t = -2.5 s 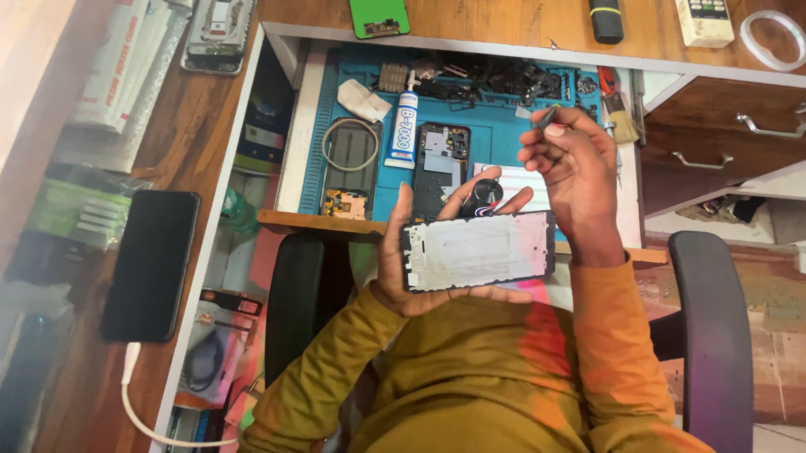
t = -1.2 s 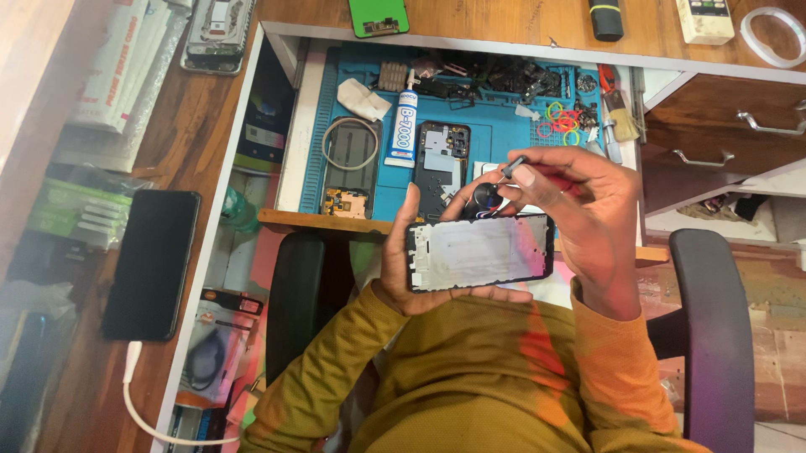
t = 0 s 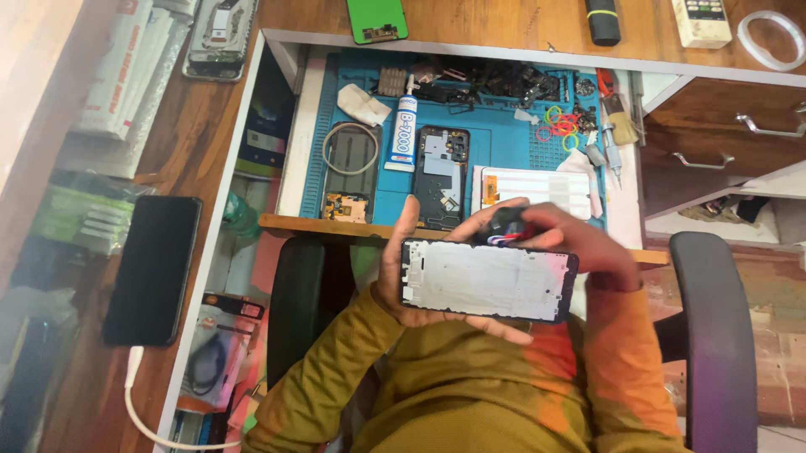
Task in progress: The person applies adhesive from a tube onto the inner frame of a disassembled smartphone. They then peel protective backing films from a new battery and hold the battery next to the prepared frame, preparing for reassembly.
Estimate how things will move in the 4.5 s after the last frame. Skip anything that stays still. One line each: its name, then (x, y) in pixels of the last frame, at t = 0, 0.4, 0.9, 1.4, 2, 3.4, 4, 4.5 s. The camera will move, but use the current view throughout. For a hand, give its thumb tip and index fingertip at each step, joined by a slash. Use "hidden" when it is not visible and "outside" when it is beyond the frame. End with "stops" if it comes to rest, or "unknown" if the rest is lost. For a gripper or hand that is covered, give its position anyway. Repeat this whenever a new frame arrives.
black phone frame with silver plate: (487, 281) (475, 259) (482, 268) (486, 273) (487, 275) (459, 247) (410, 203) (397, 198)
red and black glue tube: (504, 226) (491, 206) (498, 218) (501, 224) (501, 229) (474, 193) (526, 29) (531, 20)
small black tube cap: hidden (513, 186) (526, 204) (513, 216) (514, 223) (478, 174) outside hidden
left hand: (403, 188)/(519, 206) (383, 180)/(506, 185) (403, 189)/(510, 199) (410, 193)/(514, 204) (414, 197)/(513, 206) (358, 179)/(491, 176) (326, 178)/(394, 135) (314, 182)/(373, 133)
right hand: (515, 268)/(491, 217) (497, 244)/(480, 218) (521, 211)/(526, 191) (534, 209)/(516, 183) (537, 213)/(514, 208) (491, 253)/(478, 208) (521, 16)/outside (532, 12)/outside

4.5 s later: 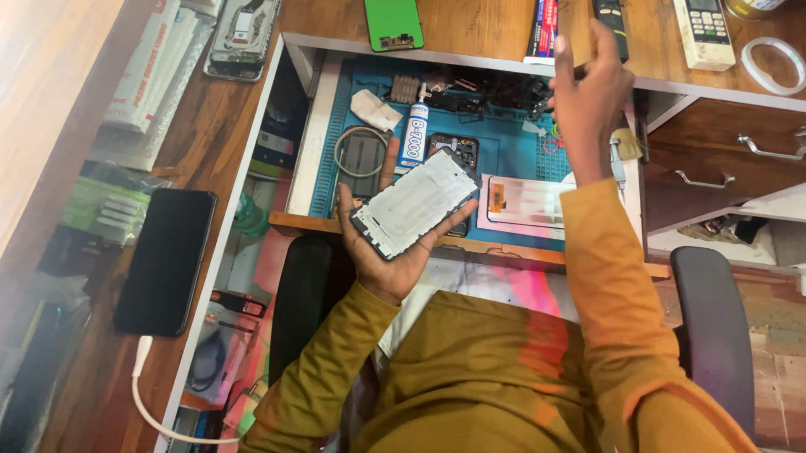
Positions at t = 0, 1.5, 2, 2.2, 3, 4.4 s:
black phone frame with silver plate: (414, 204) (454, 219) (460, 216) (457, 221) (462, 228) (462, 228)
silver screen panel with orange flex cable: (531, 203) (531, 203) (531, 203) (531, 203) (548, 204) (587, 233)
white backing strip: hidden hidden hidden hidden (545, 187) (582, 197)
left hand: (336, 184)/(394, 139) (401, 219)/(416, 178) (440, 224)/(425, 185) (492, 258)/(424, 190) (480, 289)/(418, 201) (569, 240)/(566, 188)
right hand: (554, 28)/(586, 6) (521, 177)/(502, 172) (524, 181)/(505, 177) (526, 189)/(508, 184) (540, 238)/(553, 174) (619, 218)/(641, 186)

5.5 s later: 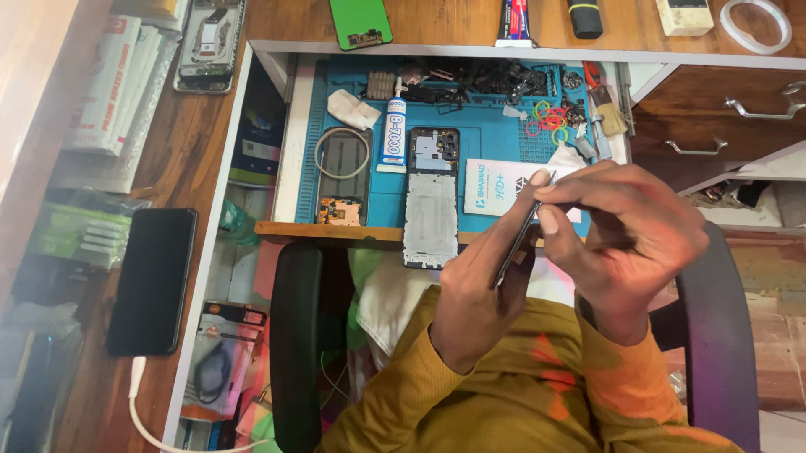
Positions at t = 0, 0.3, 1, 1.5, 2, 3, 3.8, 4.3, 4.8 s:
silver screen panel with orange flex cable: (523, 232) (513, 233) (511, 231) (502, 232) (510, 217) (484, 208) (488, 212) stops
white backing strip: hidden hidden hidden hidden (554, 169) (764, 168) hidden hidden hidden
white backing strip: hidden hidden hidden hidden (522, 197) (492, 188) hidden hidden hidden
white backing strip: hidden hidden hidden hidden (526, 218) (492, 208) hidden hidden hidden
white backing strip: hidden hidden hidden hidden (520, 237) (492, 227) hidden hidden hidden
left hand: (524, 244)/(529, 180) (526, 239)/(522, 180) (526, 240)/(522, 172) (517, 239)/(515, 172) (515, 223)/(494, 163) (470, 205)/(440, 156) (500, 233)/(475, 168) (498, 237)/(483, 172) (497, 239)/(484, 174)
right hand: (543, 203)/(557, 183) (538, 197)/(548, 179) (546, 188)/(553, 187) (527, 195)/(539, 178) (579, 178)/(584, 174) (754, 158)/(771, 148) (493, 217)/(506, 196) (502, 221)/(517, 202) (504, 218)/(517, 200)

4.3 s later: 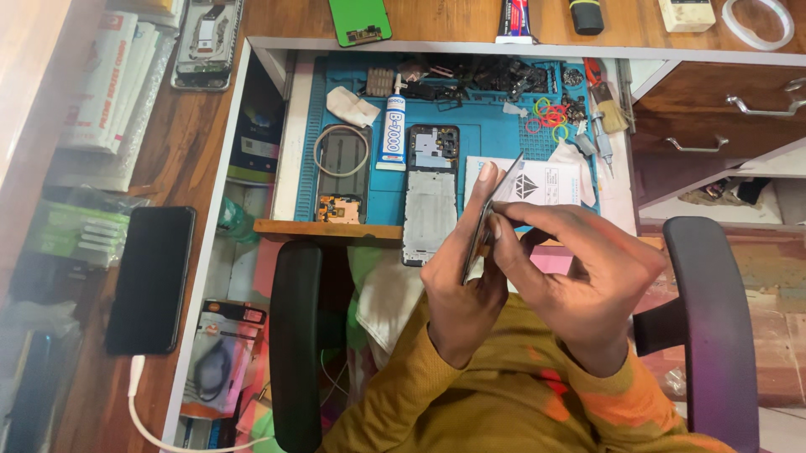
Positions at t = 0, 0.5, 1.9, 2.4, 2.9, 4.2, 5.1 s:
white backing strip: hidden hidden (517, 194) (598, 190) (799, 168) hidden hidden
left hand: (498, 238)/(484, 172) (497, 240)/(485, 174) (511, 234)/(478, 168) (492, 215)/(447, 155) (497, 224)/(452, 157) (508, 228)/(487, 167) (508, 230)/(488, 167)
right hand: (502, 222)/(517, 202) (504, 219)/(518, 201) (505, 211)/(521, 202) (666, 197)/(659, 193) (778, 191)/(771, 188) (499, 232)/(507, 211) (499, 236)/(511, 211)

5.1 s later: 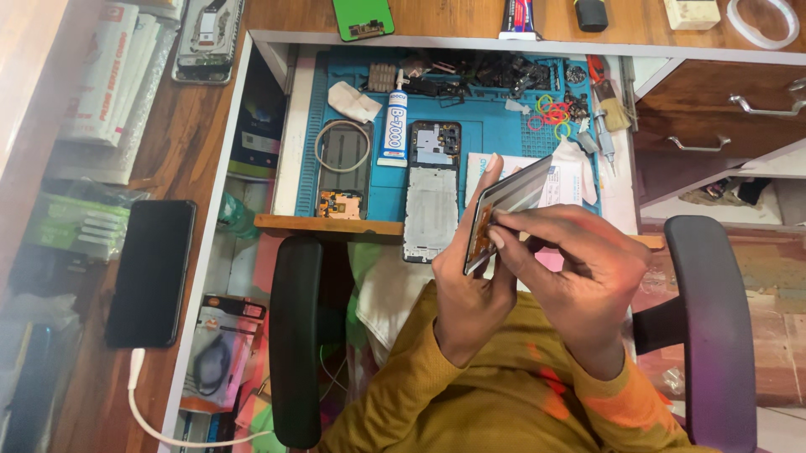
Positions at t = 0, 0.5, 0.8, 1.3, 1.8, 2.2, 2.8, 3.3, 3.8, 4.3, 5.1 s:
silver screen panel with orange flex cable: (502, 206) (503, 204) (501, 204) (502, 204) (506, 205) (507, 203) (505, 206) (506, 209) (509, 207) (473, 194) (486, 209)
white backing strip: hidden hidden hidden hidden hidden hidden hidden hidden (553, 206) (753, 198) hidden
white backing strip: hidden hidden hidden hidden hidden hidden hidden hidden (525, 224) (492, 212) (504, 220)
left hand: (510, 229)/(490, 165) (506, 229)/(488, 165) (512, 228)/(486, 161) (510, 228)/(489, 163) (510, 230)/(497, 167) (515, 225)/(499, 167) (509, 227)/(496, 169) (514, 232)/(503, 168) (515, 224)/(471, 149) (476, 216)/(415, 147) (515, 279)/(439, 188)
right hand: (502, 236)/(514, 210) (499, 228)/(511, 208) (498, 224)/(509, 205) (502, 229)/(512, 205) (502, 229)/(517, 211) (493, 227)/(515, 206) (503, 224)/(518, 211) (490, 221)/(516, 213) (591, 210)/(602, 207) (792, 230)/(795, 214) (560, 213)/(545, 188)

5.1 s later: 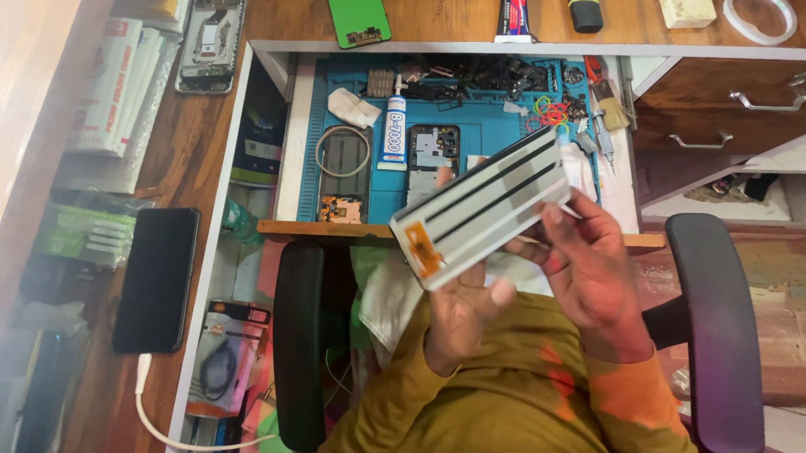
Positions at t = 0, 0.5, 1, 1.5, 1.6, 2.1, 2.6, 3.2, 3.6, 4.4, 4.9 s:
silver screen panel with orange flex cable: (481, 209) (510, 265) (511, 249) (511, 236) (512, 236) (514, 236) (507, 239) (509, 237) (504, 237) (485, 238) (425, 210)
white backing strip: (499, 220) (532, 255) hidden hidden hidden hidden hidden hidden hidden (505, 216) (526, 254)
left hand: (509, 278)/(434, 189) (443, 225)/(546, 220) (470, 276)/(514, 194) (479, 285)/(514, 195) (481, 285)/(516, 196) (485, 283)/(513, 195) (480, 288)/(509, 197) (483, 285)/(507, 195) (477, 289)/(504, 199) (446, 265)/(482, 181) (357, 215)/(392, 146)
right hand: (555, 213)/(540, 188) (556, 214)/(541, 206) (552, 206)/(559, 197) (539, 211)/(548, 197) (537, 211)/(546, 196) (535, 205)/(545, 194) (530, 214)/(538, 201) (531, 205)/(536, 202) (526, 209)/(532, 197) (517, 224)/(525, 217) (587, 285)/(584, 277)

